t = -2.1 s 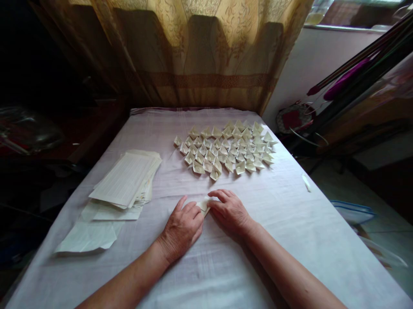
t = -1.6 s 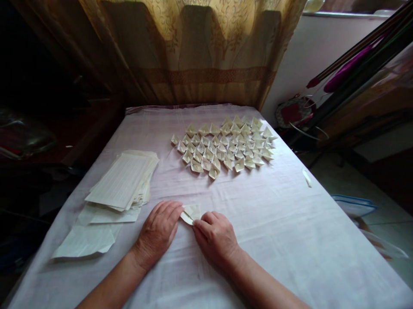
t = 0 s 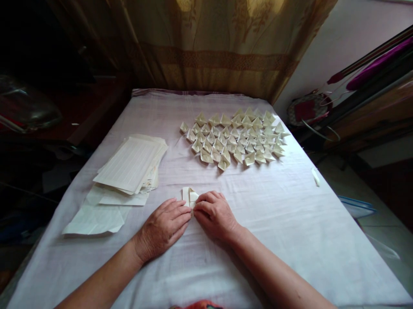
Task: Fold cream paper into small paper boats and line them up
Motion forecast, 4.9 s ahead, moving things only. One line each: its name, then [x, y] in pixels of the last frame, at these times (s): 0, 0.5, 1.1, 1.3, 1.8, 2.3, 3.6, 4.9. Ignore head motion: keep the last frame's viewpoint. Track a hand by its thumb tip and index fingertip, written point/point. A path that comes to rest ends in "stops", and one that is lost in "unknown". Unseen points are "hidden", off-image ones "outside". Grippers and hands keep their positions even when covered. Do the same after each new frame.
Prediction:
small folded cream paper: [190, 199] [189, 198] [188, 198] [187, 197] [188, 197] [193, 196] [199, 200] [197, 201]
left hand: [185, 223]/[193, 217] [184, 225]/[194, 218] [187, 222]/[193, 220] [189, 218]/[192, 219] [192, 215]/[193, 215] [197, 212]/[198, 212] [191, 202]/[189, 204] [187, 201]/[187, 200]
right hand: [195, 211]/[194, 212] [198, 209]/[196, 209] [195, 202]/[188, 196] [196, 207]/[190, 201] [199, 212]/[192, 208] [202, 210]/[197, 211] [210, 205]/[208, 208] [208, 207]/[208, 207]

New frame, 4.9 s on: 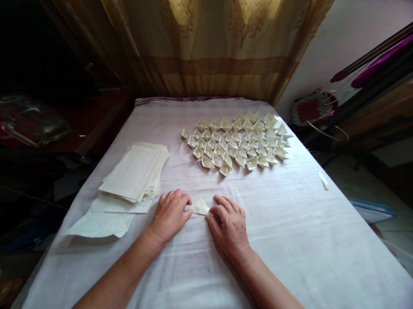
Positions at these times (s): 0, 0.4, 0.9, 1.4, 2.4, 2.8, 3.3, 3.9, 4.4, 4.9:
left hand: [189, 208]/[189, 206] [188, 209]/[191, 209] [188, 215]/[200, 210] [193, 224]/[205, 216] [198, 225]/[208, 216] [181, 200]/[190, 195] [183, 204]/[191, 199] [190, 206]/[190, 208] stops
right hand: [211, 214]/[211, 214] [213, 210]/[210, 212] [208, 214]/[205, 215] [211, 211]/[208, 213] [214, 218]/[205, 215] [208, 220]/[204, 212] [202, 215]/[208, 202] [203, 213]/[207, 201] [205, 211]/[207, 199] [212, 198]/[208, 195]

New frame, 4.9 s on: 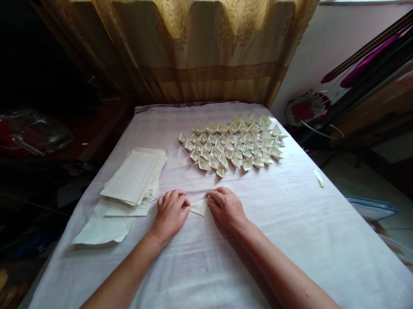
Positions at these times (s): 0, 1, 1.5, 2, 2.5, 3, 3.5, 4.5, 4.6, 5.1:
small folded cream paper: [200, 207] [194, 186] [195, 186] [195, 184] [193, 187] [193, 189] [192, 188] [189, 185] [189, 185] [196, 198]
left hand: [186, 206]/[188, 207] [186, 186]/[185, 188] [186, 188]/[185, 188] [187, 189]/[187, 185] [188, 190]/[184, 191] [187, 190]/[186, 187] [186, 190]/[187, 188] [194, 191]/[195, 193] [194, 191]/[194, 192] [197, 198]/[198, 199]
right hand: [210, 200]/[206, 196] [207, 185]/[204, 188] [205, 189]/[204, 189] [205, 189]/[203, 185] [203, 190]/[196, 187] [203, 192]/[196, 191] [201, 193]/[193, 190] [195, 194]/[188, 194] [195, 195]/[188, 193] [201, 189]/[198, 193]

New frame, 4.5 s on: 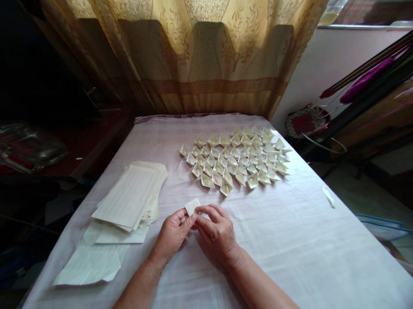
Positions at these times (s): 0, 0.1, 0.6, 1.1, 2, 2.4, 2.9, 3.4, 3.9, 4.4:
small folded cream paper: [192, 207] [193, 207] [200, 222] [201, 221] [201, 221] [202, 224] [202, 224] [203, 223] [202, 225] [203, 229]
left hand: [199, 215]/[198, 214] [198, 215]/[198, 213] [202, 224]/[202, 223] [201, 222]/[195, 206] [193, 217]/[196, 213] [193, 228]/[196, 225] [195, 226]/[196, 227] [192, 228]/[192, 233] [189, 231]/[197, 225] [187, 234]/[201, 227]
right hand: [199, 219]/[192, 218] [200, 219]/[192, 217] [206, 211]/[203, 215] [206, 210]/[202, 211] [206, 232]/[200, 225] [208, 232]/[201, 227] [206, 232]/[202, 226] [205, 230]/[202, 226] [204, 234]/[201, 229] [204, 243]/[200, 229]

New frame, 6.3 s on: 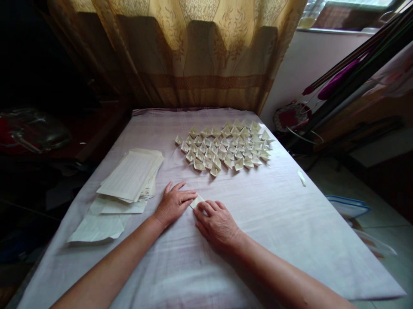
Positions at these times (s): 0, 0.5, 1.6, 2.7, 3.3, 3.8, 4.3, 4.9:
left hand: [191, 199]/[198, 196] [189, 195]/[193, 193] [192, 210]/[198, 200] [193, 194]/[196, 194] [189, 188]/[192, 189] [190, 210]/[195, 205] [192, 208]/[193, 206] [188, 207]/[190, 209]
right hand: [197, 222]/[194, 212] [198, 222]/[193, 211] [210, 209]/[205, 197] [200, 214]/[194, 204] [201, 213]/[194, 205] [197, 212]/[193, 204] [199, 211]/[195, 206] [199, 209]/[196, 209]

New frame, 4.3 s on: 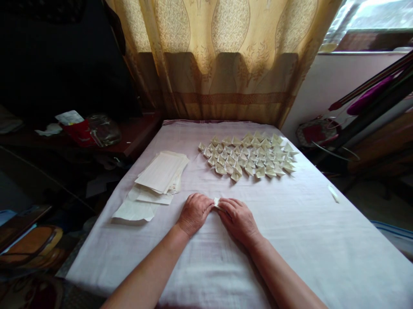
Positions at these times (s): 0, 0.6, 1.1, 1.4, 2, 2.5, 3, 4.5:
left hand: [214, 205]/[214, 205] [211, 204]/[212, 206] [214, 207]/[213, 206] [212, 203]/[214, 205] [216, 207]/[219, 204] [214, 206]/[220, 202] [214, 205]/[219, 197] [212, 208]/[216, 214]

